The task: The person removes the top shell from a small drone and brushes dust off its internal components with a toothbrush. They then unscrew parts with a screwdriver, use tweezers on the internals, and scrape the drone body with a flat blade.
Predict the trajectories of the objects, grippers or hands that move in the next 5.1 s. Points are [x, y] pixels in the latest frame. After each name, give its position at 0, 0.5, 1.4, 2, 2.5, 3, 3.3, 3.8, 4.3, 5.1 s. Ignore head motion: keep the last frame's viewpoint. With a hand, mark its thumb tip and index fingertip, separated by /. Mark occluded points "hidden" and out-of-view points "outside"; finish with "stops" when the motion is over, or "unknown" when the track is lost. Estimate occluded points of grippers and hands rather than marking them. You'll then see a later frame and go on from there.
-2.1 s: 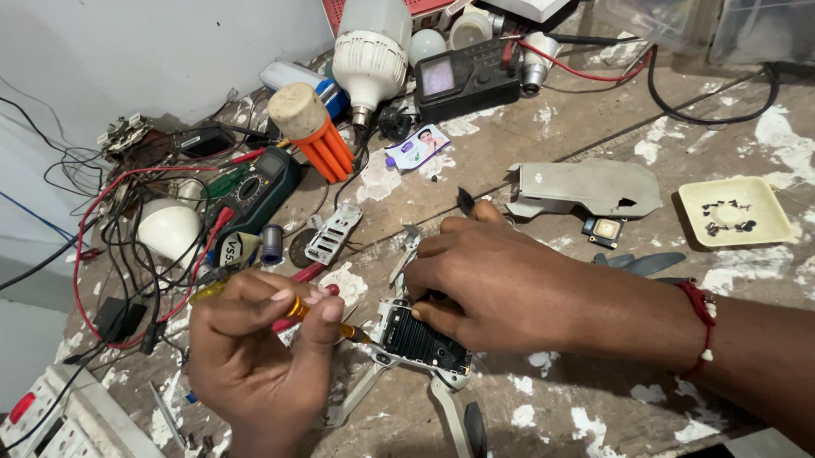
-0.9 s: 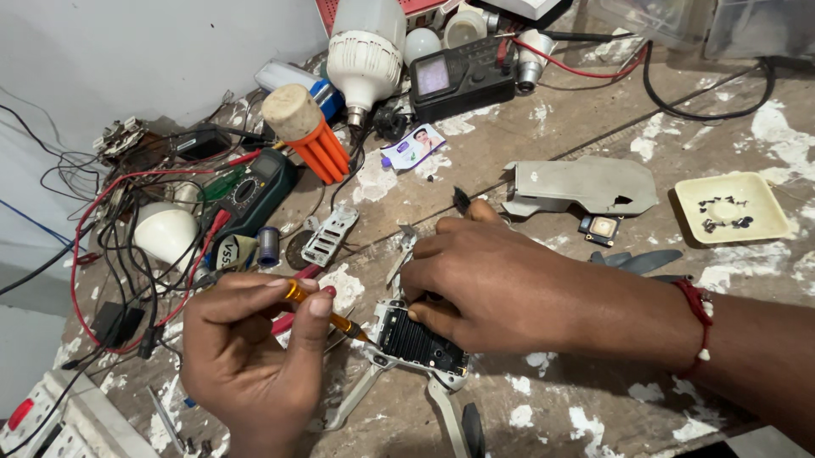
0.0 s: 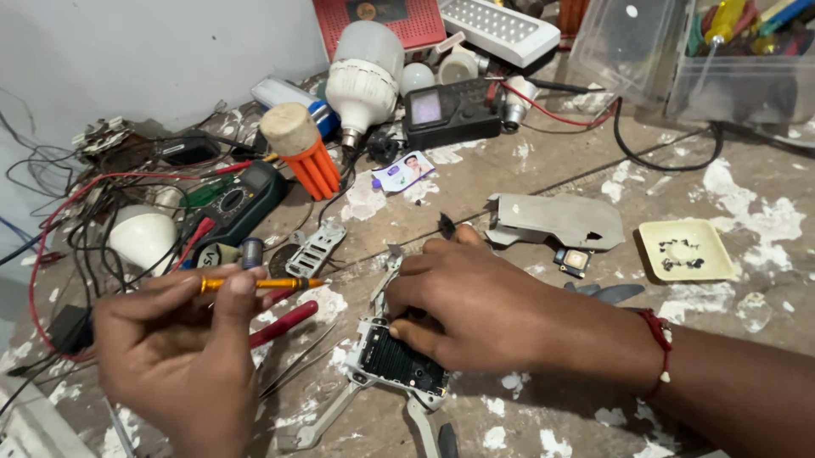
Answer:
orange precision screwdriver: [265, 284] [290, 273] [308, 288] [308, 288] [322, 286] [341, 263] [377, 274] [416, 198] [416, 207] [426, 221]
metal tweezers: [295, 363] [295, 363] [295, 363] [295, 363] [295, 363] [295, 363] [295, 363] [295, 363] [316, 343] [275, 297]
left hand: [233, 282]/[185, 299] [274, 262]/[256, 278] [299, 295]/[303, 281] [302, 296]/[301, 283] [312, 290]/[315, 275] [335, 261]/[333, 257] [361, 275]/[358, 270] [325, 337]/[314, 310] [318, 365]/[309, 343] [278, 284]/[268, 265]
right hand: [399, 338]/[397, 323] [411, 311]/[411, 297] [410, 304]/[414, 295] [418, 302]/[417, 289] [429, 299]/[430, 291] [428, 268]/[422, 235] [423, 268]/[411, 244] [469, 189]/[464, 183] [460, 192]/[464, 191] [430, 196]/[434, 188]

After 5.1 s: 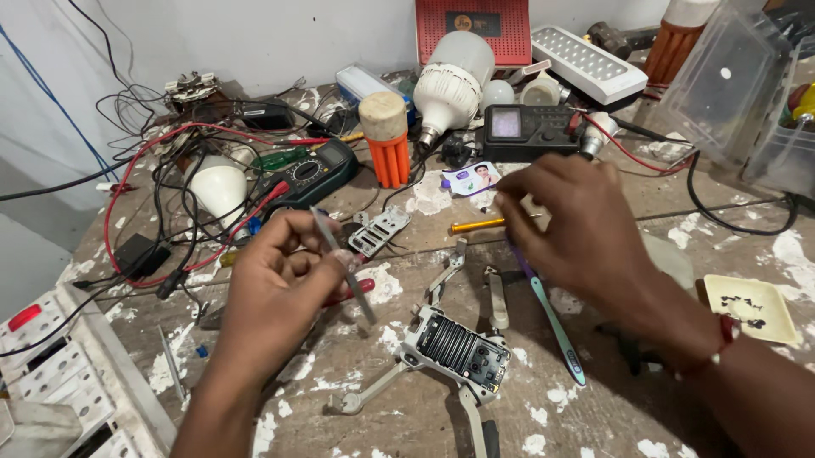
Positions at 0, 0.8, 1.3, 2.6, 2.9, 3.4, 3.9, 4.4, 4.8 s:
metal tweezers: [344, 267] [413, 250] [448, 247] [505, 276] [483, 305] [478, 306] [476, 310] [479, 305] [489, 292]
left hand: [341, 257]/[335, 236] [362, 252]/[362, 231] [355, 261]/[357, 243] [391, 349]/[399, 334] [392, 353]/[398, 336] [392, 353]/[394, 347] [394, 352]/[394, 346] [393, 354]/[392, 348] [395, 351]/[398, 342]
right hand: [500, 205]/[504, 199] [469, 264]/[467, 257] [451, 256]/[447, 240] [488, 303]/[480, 288] [466, 335]/[457, 322] [458, 337]/[452, 328] [457, 336]/[447, 329] [454, 334]/[451, 331] [463, 315]/[459, 308]

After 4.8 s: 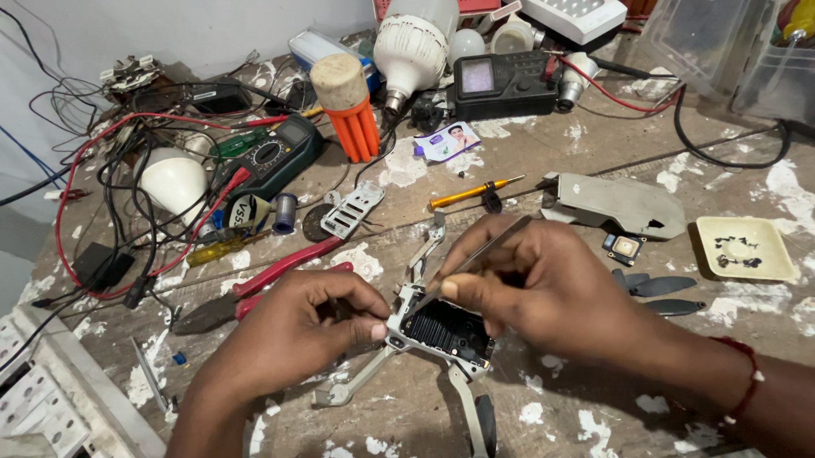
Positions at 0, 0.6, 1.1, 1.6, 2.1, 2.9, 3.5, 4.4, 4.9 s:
metal tweezers: [470, 263] [478, 265] [466, 276] [464, 278] [462, 281] [470, 260] [481, 249] [639, 82] outside
left hand: [384, 332]/[387, 323] [394, 338]/[390, 313] [391, 336]/[390, 313] [389, 336]/[389, 315] [388, 337]/[390, 313] [389, 336]/[389, 309] [416, 323]/[405, 303] [390, 299]/[385, 287] [512, 270]/[507, 258]
right hand: [448, 289]/[444, 282] [459, 293]/[458, 290] [447, 305]/[436, 295] [448, 306]/[435, 297] [445, 310]/[434, 301] [451, 282]/[453, 280] [472, 263]/[471, 269] [613, 97]/[613, 97] outside

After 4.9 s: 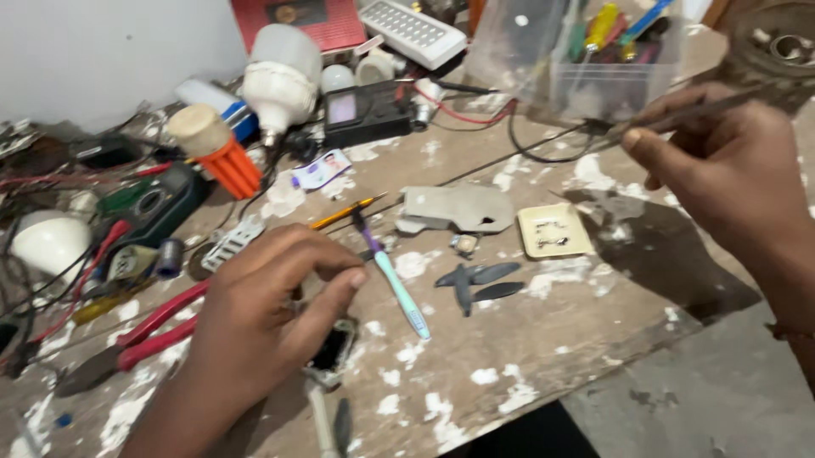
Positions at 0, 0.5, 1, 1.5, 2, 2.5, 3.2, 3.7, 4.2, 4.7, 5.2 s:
metal tweezers: [681, 117] [709, 150] [713, 155] [711, 156] [710, 157] [610, 174] [396, 303] [375, 309] [368, 316] [366, 320] [361, 330]
left hand: [354, 281]/[347, 271] [539, 245]/[538, 234] [549, 260]/[546, 253] [517, 236]/[522, 219] [371, 251]/[376, 232] [252, 288]/[257, 268] [287, 370]/[295, 313] [286, 372]/[298, 317] stops
right hand: [629, 134]/[642, 125] [669, 157]/[679, 150] [666, 163]/[678, 156] [666, 162]/[677, 155] [669, 167]/[680, 158] [586, 188]/[598, 171] [369, 321]/[373, 305] [349, 322]/[352, 314] [340, 328]/[343, 314] [336, 329]/[342, 316] [333, 337]/[341, 319]

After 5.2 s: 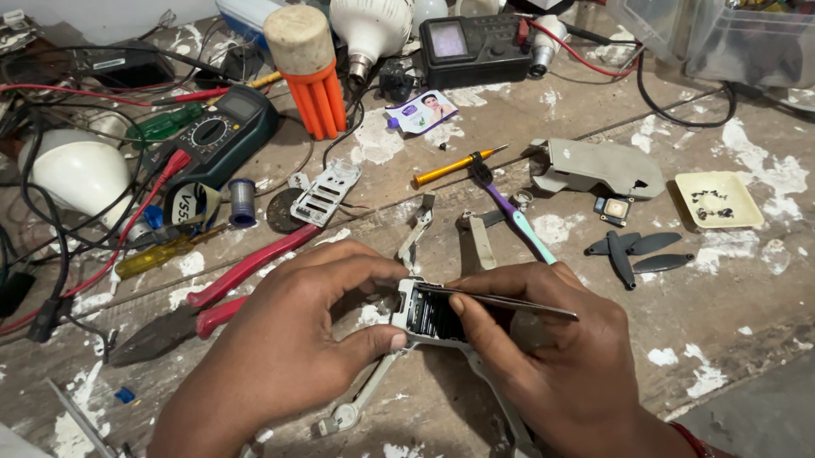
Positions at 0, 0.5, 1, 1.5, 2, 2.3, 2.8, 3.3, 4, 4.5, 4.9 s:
metal tweezers: [499, 300] [506, 280] [500, 290] [505, 271] [499, 280] [499, 282] [490, 296] [494, 300] [455, 259] [479, 262] [495, 255]
left hand: [399, 345]/[403, 285] [398, 346]/[399, 284] [399, 347]/[401, 285] [398, 346]/[398, 282] [396, 343]/[397, 283] [395, 345]/[396, 285] [398, 346]/[401, 282] [394, 346]/[398, 286] [360, 288]/[360, 277] [384, 283]/[384, 269] [408, 274]/[402, 278]
right hand: [463, 306]/[470, 286] [470, 293]/[470, 284] [462, 299]/[462, 289] [471, 284]/[470, 279] [465, 291]/[466, 282] [465, 295]/[462, 285] [454, 307]/[461, 289] [455, 307]/[457, 290] [425, 280]/[423, 259] [450, 278]/[440, 258] [463, 286]/[451, 259]

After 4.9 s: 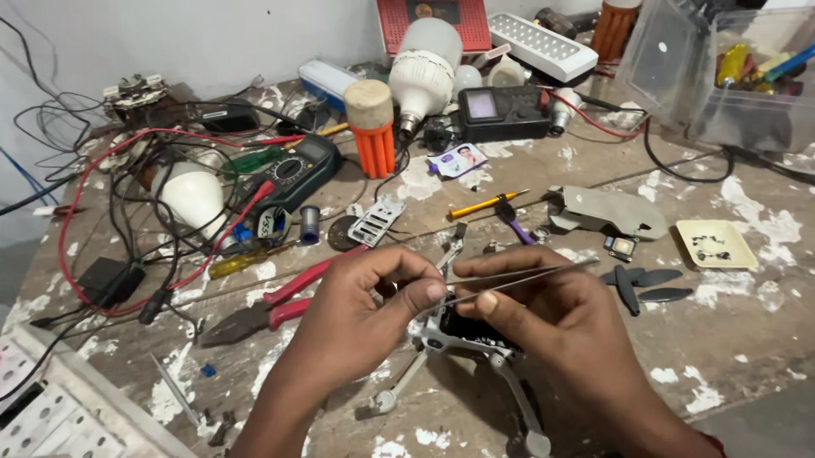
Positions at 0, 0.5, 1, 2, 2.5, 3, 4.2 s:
metal tweezers: [516, 279] [545, 294] [527, 305] [527, 309] [523, 321] [525, 302] [516, 301]
small grey drone body: [465, 331] [476, 324] [480, 323] [482, 324] [478, 328] stops
left hand: [441, 289]/[436, 294] [451, 358]/[449, 278] [442, 359]/[446, 292] [438, 363]/[441, 292] [435, 366]/[441, 293] [433, 365]/[434, 301] [433, 365]/[434, 298]
right hand: [487, 303]/[478, 281] [513, 304]/[514, 288] [499, 317]/[497, 303] [491, 320]/[492, 303] [484, 326]/[483, 312] [491, 310]/[486, 302] [487, 307]/[477, 300]

